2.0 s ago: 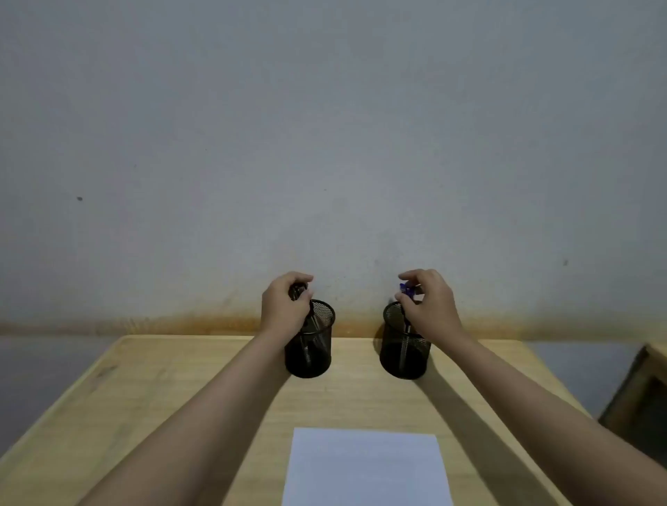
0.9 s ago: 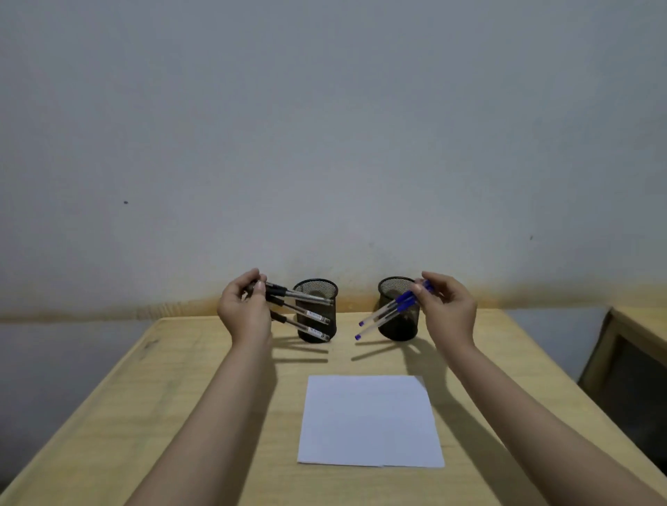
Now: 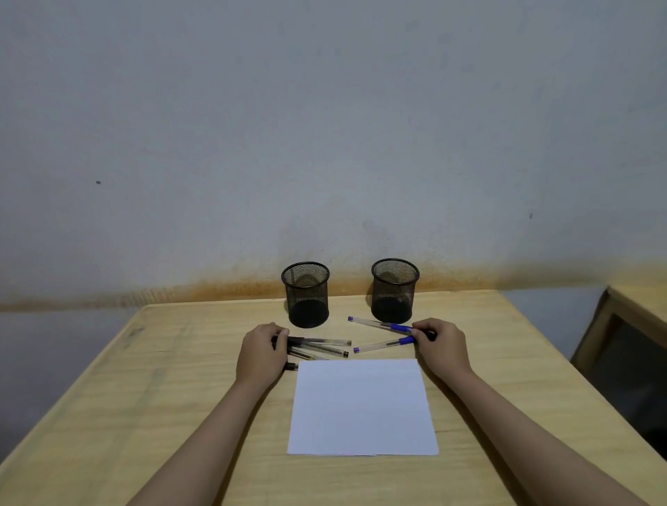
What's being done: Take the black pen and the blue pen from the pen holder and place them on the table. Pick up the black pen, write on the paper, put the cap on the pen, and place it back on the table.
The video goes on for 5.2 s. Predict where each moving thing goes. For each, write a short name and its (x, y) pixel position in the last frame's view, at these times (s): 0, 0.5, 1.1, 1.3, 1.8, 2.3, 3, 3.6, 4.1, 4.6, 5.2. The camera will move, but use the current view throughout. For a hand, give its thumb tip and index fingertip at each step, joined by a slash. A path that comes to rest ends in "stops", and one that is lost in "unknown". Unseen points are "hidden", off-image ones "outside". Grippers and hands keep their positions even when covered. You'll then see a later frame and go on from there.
black gel pen: (302, 356) (298, 366) (286, 365) (293, 356) (300, 342) (319, 342) (377, 331) (361, 338) (360, 337) (344, 343) (337, 349)
black pen cap: hidden hidden hidden hidden hidden (260, 358) (206, 409) stops
left hand: (284, 328)/(286, 336) (266, 348)/(261, 334) (249, 383)/(233, 356) (248, 383)/(231, 354) (251, 362)/(256, 336) (267, 359)/(275, 351) (199, 405)/(202, 399) (298, 400)/(301, 368) (305, 409)/(305, 368) stops
right hand: (416, 329)/(413, 325) (382, 321)/(377, 314) (278, 359)/(286, 359) (271, 351)/(277, 347) (281, 343)/(281, 343) (296, 352)/(297, 352) (348, 332)/(347, 335) (335, 344)/(337, 340) (338, 339)/(339, 339) (316, 342)/(323, 350) (317, 350)/(325, 354)

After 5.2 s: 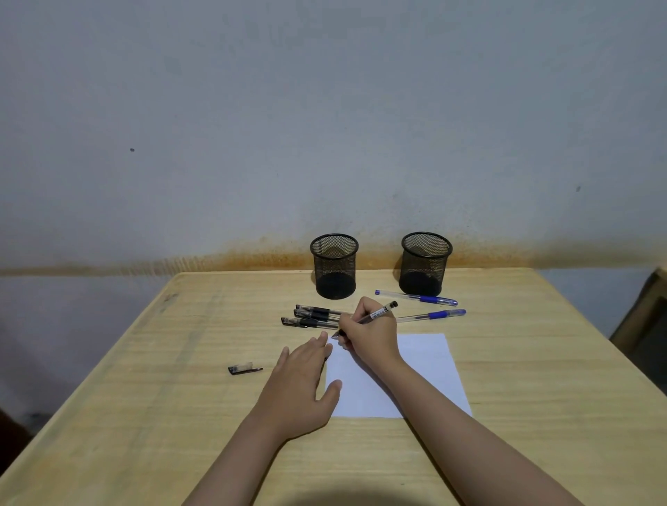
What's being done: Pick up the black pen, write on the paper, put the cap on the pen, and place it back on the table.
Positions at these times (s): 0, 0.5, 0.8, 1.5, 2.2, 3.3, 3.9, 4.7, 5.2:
black gel pen: (366, 319) (366, 320) (367, 320) (368, 321) (386, 315) (354, 384) (329, 393) (226, 393) (230, 403)
black pen cap: (245, 369) (245, 369) (245, 369) (245, 369) (245, 369) (288, 364) (288, 351) hidden hidden
left hand: (337, 379)/(333, 340) (337, 378)/(334, 339) (337, 379)/(334, 340) (337, 379)/(334, 342) (338, 380)/(334, 344) (292, 368)/(297, 362) (289, 360)/(292, 352) (225, 384)/(220, 349) (222, 388)/(220, 350)
right hand: (346, 319)/(355, 324) (345, 322)/(355, 324) (347, 322)/(356, 324) (349, 321)/(355, 324) (357, 304)/(366, 313) (323, 357)/(323, 354) (318, 367)/(304, 351) (238, 362)/(248, 353) (302, 311)/(301, 312)

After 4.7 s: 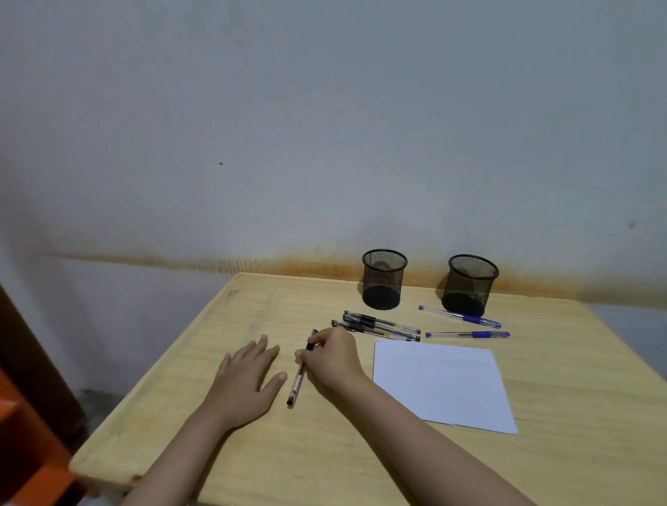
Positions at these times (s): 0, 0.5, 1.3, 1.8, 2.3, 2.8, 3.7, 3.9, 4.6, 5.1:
black gel pen: (372, 331) (366, 330) (368, 330) (404, 326) (398, 342) (486, 328) (457, 329) (450, 327) (421, 326) (421, 326)
black pen cap: hidden hidden hidden hidden (345, 342) (270, 332) (280, 363) stops
left hand: (285, 371)/(279, 341) (285, 373)/(279, 342) (321, 338)/(320, 307) (353, 333)/(367, 327) (346, 342)/(361, 338) (266, 335)/(275, 329) (357, 355)/(362, 339) (383, 370)/(382, 344) stops
right hand: (296, 354)/(304, 347) (354, 316)/(353, 317) (372, 328)/(370, 328) (425, 334)/(392, 322) (373, 339)/(372, 343) (454, 311)/(451, 328) (429, 319)/(429, 328) (419, 321)/(422, 327) (399, 329)/(406, 335) (399, 329)/(406, 333)

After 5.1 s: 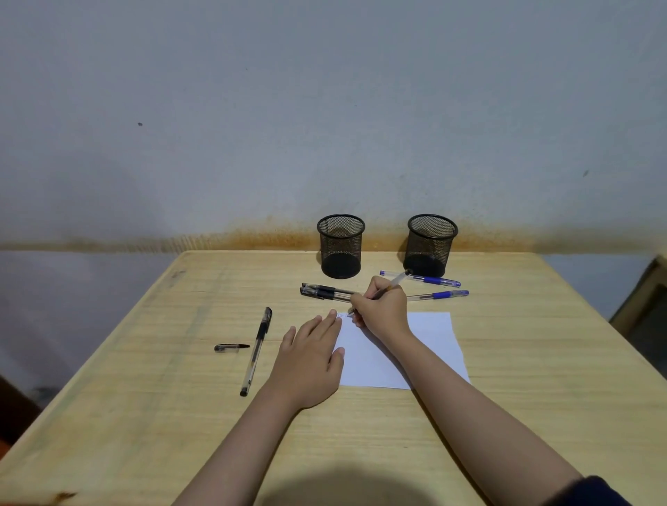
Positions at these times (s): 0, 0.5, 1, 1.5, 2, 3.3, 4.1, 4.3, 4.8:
black gel pen: (380, 293) (379, 292) (381, 294) (389, 285) (366, 320) (379, 345) (319, 375) (294, 357) (270, 350)
black pen cap: (231, 347) (231, 347) (231, 347) (231, 347) (230, 348) (312, 344) hidden hidden hidden
left hand: (339, 344)/(340, 312) (339, 344)/(340, 312) (339, 344)/(340, 312) (341, 344)/(338, 311) (220, 353)/(230, 337) (308, 348)/(321, 337) (290, 324)/(297, 306) (247, 330)/(245, 309) (235, 347)/(230, 320)
right hand: (358, 298)/(365, 302) (358, 295)/(366, 301) (360, 296)/(368, 302) (360, 280)/(364, 284) (340, 318)/(336, 318) (351, 347)/(350, 344) (308, 361)/(309, 347) (288, 342)/(296, 330) (263, 338)/(276, 337)

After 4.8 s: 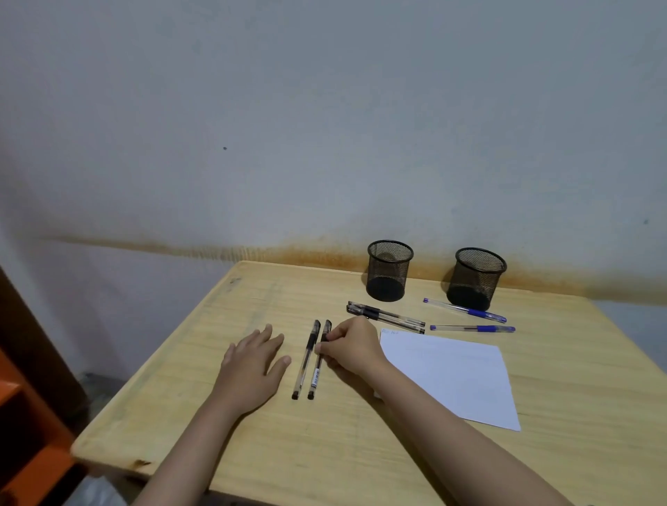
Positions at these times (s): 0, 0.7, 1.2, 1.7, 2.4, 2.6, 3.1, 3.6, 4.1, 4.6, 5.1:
black gel pen: (386, 320) (383, 318) (376, 328) (404, 331) (476, 317) (466, 323) (459, 316) (439, 316) stops
black pen cap: hidden hidden hidden (359, 331) (264, 319) (267, 336) (279, 345) stops
left hand: (288, 352)/(283, 328) (288, 351)/(283, 328) (335, 335)/(338, 299) (354, 337)/(367, 319) (266, 328)/(272, 320) (269, 343)/(269, 330) (278, 346)/(280, 328) (401, 363)/(393, 331) (399, 370)/(392, 335) stops
right hand: (313, 348)/(325, 349) (385, 318)/(382, 322) (379, 328)/(377, 333) (419, 326)/(394, 326) (438, 307)/(439, 311) (426, 315)/(426, 319) (429, 312)/(430, 313) (418, 315)/(416, 318) (415, 315)/(422, 322) stops

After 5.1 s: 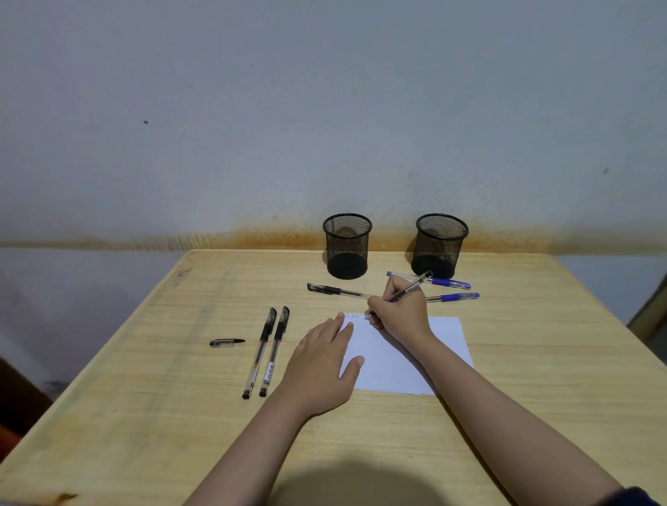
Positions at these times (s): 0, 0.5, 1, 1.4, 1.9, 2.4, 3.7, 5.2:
black gel pen: (399, 293) (403, 292) (403, 289) (391, 284) (337, 306) (331, 315) (509, 369) hidden
black pen cap: (226, 341) (226, 341) (226, 341) (225, 342) (264, 324) (273, 325) hidden hidden
left hand: (359, 353)/(351, 317) (359, 353)/(351, 317) (342, 337)/(341, 317) (227, 342)/(231, 330) (259, 333)/(263, 322) (274, 328)/(280, 321) (451, 335)/(451, 298) (612, 436)/(608, 387)
right hand: (374, 298)/(382, 302) (376, 297)/(386, 301) (374, 288)/(378, 292) (360, 284)/(362, 293) (305, 313)/(307, 312) (296, 323)/(300, 318) (489, 346)/(495, 349) outside

